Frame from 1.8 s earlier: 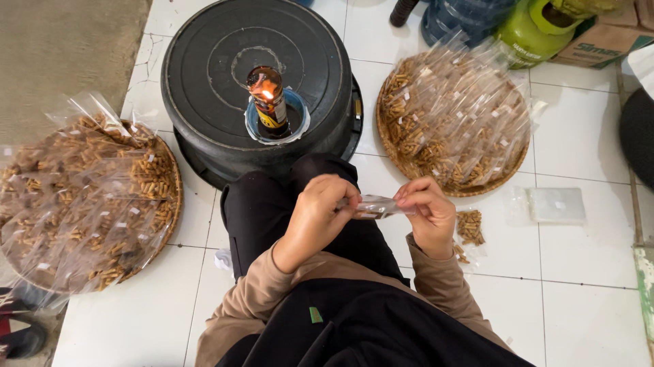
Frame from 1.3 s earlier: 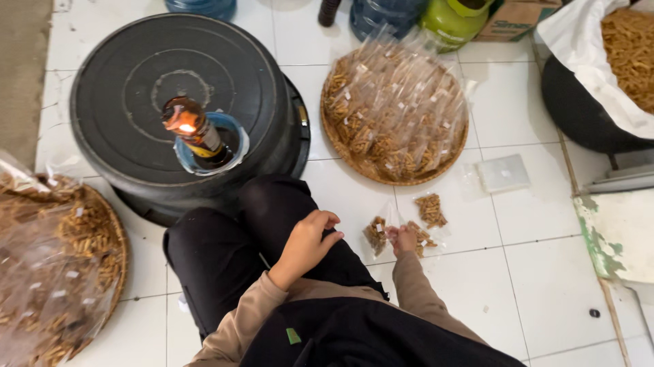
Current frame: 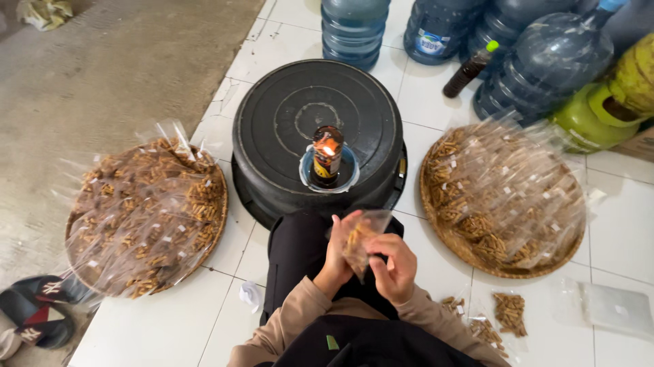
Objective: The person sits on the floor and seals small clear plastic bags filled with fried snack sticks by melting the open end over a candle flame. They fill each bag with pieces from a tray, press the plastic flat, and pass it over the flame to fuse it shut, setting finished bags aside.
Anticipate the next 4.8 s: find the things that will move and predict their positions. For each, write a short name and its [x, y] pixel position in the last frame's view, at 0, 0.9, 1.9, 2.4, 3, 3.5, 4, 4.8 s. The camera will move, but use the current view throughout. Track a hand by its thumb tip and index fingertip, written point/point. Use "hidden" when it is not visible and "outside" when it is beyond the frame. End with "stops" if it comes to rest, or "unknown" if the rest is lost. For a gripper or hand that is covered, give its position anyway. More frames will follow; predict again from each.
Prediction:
small clear bag of snack sticks: [361, 242] [351, 256] [344, 261] [335, 256] [333, 255] [334, 255] [335, 257] [335, 262]
left hand: [335, 218]/[362, 212] [340, 241]/[335, 234] [322, 237]/[327, 236] [318, 233]/[321, 221] [319, 228]/[321, 214] [335, 225]/[333, 221] [334, 221]/[331, 220] [335, 224]/[329, 226]
right hand: [376, 251]/[377, 243] [346, 227]/[321, 217] [364, 232]/[364, 233] [362, 227]/[355, 217] [352, 221]/[351, 218] [351, 222]/[353, 218] [336, 222]/[338, 219] [336, 224]/[337, 222]

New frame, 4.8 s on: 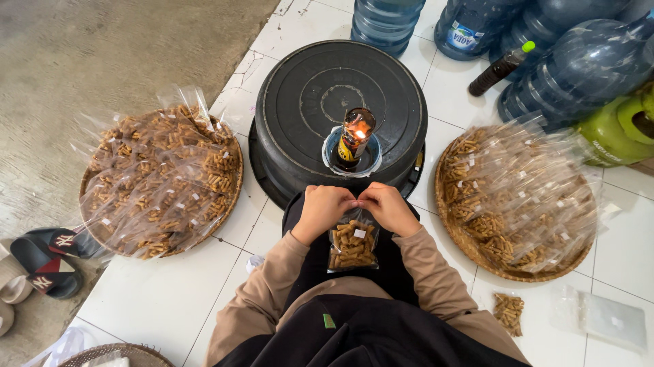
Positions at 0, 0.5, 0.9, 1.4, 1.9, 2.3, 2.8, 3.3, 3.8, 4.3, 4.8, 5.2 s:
small clear bag of snack sticks: [354, 240] [355, 241] [354, 239] [350, 248] [346, 243] [357, 213] [353, 193] [353, 180] [353, 178] [351, 174] [354, 171] [357, 168]
left hand: [359, 203]/[351, 204] [358, 205]/[353, 205] [338, 209]/[335, 211] [341, 222]/[336, 213] [346, 216]/[345, 220] [354, 191]/[358, 195] [342, 166]/[343, 168] [340, 157]/[342, 161] [339, 152]/[341, 157] [337, 148]/[334, 153] [337, 144]/[334, 151] [340, 140]/[336, 147]
right hand: [358, 203]/[359, 202] [359, 207]/[361, 205] [361, 207]/[362, 206] [346, 218]/[348, 218] [357, 212]/[361, 211] [379, 182]/[381, 185] [367, 157]/[361, 157] [362, 143]/[361, 147] [361, 141]/[360, 144] [362, 141]/[360, 144] [367, 137]/[366, 140] [372, 133]/[371, 136]

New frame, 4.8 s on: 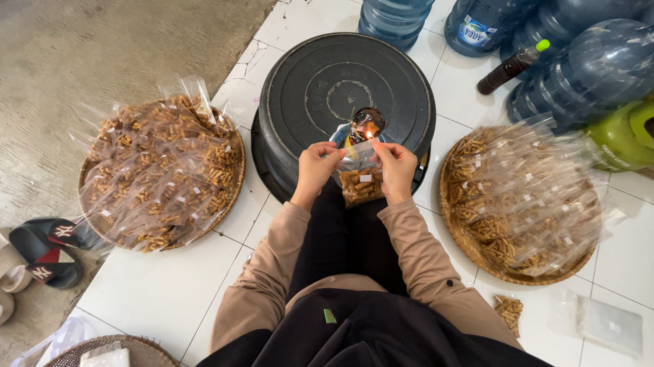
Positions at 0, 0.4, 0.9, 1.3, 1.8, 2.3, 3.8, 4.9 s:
small clear bag of snack sticks: [361, 176] [364, 173] [367, 173] [361, 173] [362, 174] [366, 170] [383, 167] [394, 169]
left hand: [344, 148]/[341, 154] [347, 145]/[343, 151] [350, 142]/[346, 142] [339, 146]/[337, 144] [340, 149]/[338, 146] [345, 145]/[345, 145] [358, 141]/[358, 144] [367, 144]/[369, 143]
right hand: [376, 141]/[375, 145] [382, 138]/[380, 141] [387, 137]/[385, 139] [377, 135]/[376, 139] [378, 136]/[377, 140] [386, 133]/[385, 136] [408, 135]/[406, 138] [421, 136]/[421, 142]

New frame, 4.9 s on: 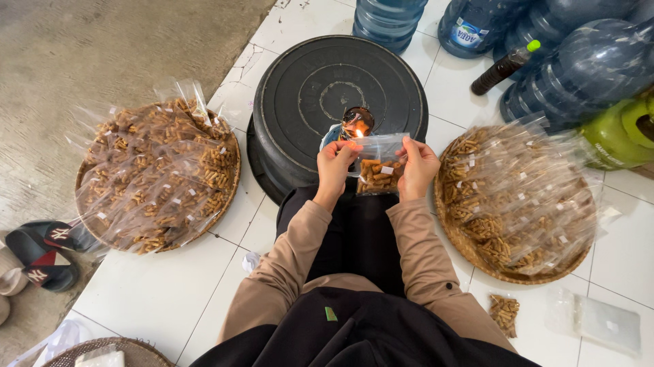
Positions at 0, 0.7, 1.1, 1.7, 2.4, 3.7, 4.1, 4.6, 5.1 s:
small clear bag of snack sticks: [380, 166] [385, 166] [393, 172] [391, 170] [390, 170] [378, 167] [374, 168] [368, 168] [362, 170]
left hand: [354, 141]/[356, 140] [359, 139]/[363, 140] [366, 142]/[371, 143] [365, 138]/[369, 139] [364, 138]/[368, 138] [348, 138]/[352, 138] [343, 139]/[348, 139] [337, 141]/[341, 142] [330, 142]/[333, 143]
right hand: [407, 133]/[406, 139] [414, 133]/[413, 138] [422, 138]/[422, 144] [422, 136]/[421, 140] [421, 134]/[421, 138] [404, 130]/[404, 135] [399, 130]/[399, 135] [394, 131]/[393, 134] [386, 131]/[385, 135]

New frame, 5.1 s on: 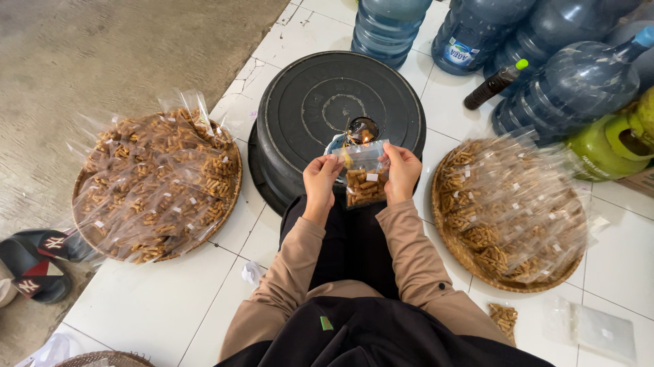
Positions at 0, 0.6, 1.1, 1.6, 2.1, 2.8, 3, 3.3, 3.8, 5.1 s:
small clear bag of snack sticks: [365, 176] [358, 180] [350, 183] [351, 185] [362, 180] [376, 176] [380, 175] [387, 175] [369, 204] [367, 231]
left hand: [334, 150]/[337, 151] [326, 154]/[329, 154] [316, 159]/[320, 159] [317, 161]/[321, 162] [331, 154]/[335, 155] [346, 148]/[352, 149] [351, 147]/[356, 147] [361, 144]/[365, 144] [342, 189]/[343, 190] [340, 214]/[337, 216]
right hand: [387, 139]/[386, 143] [378, 141]/[377, 144] [369, 142]/[369, 147] [368, 144]/[369, 148] [384, 140]/[384, 145] [400, 138]/[401, 144] [403, 138]/[406, 144] [414, 140]/[414, 146] [403, 193]/[406, 187] [426, 216]/[424, 209]

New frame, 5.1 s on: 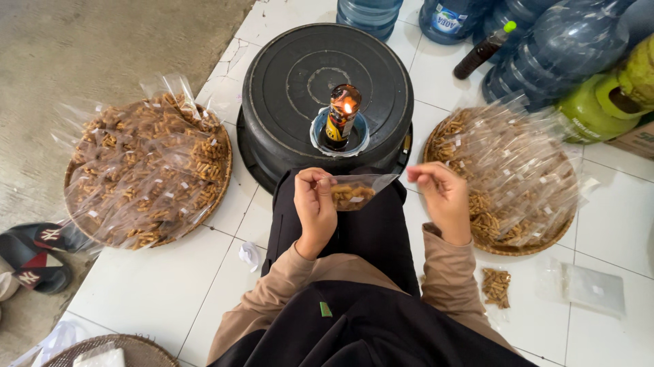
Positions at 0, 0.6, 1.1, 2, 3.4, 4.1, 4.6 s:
small clear bag of snack sticks: [355, 193] [454, 246] [457, 282] stops
small clear bag of snack sticks: hidden hidden [487, 202] [461, 185] [368, 219] [343, 233] [353, 223]
left hand: [326, 178]/[324, 179] [441, 238]/[439, 237] [426, 217]/[428, 213] [391, 200]/[394, 194] [340, 185]/[344, 163] [369, 200]/[375, 212] [331, 192]/[330, 193]
right hand: [412, 173]/[410, 167] [476, 224]/[463, 231] [471, 180]/[488, 181] [464, 162]/[467, 164] [359, 201]/[354, 175] [360, 192]/[357, 191] [373, 194]/[377, 191]

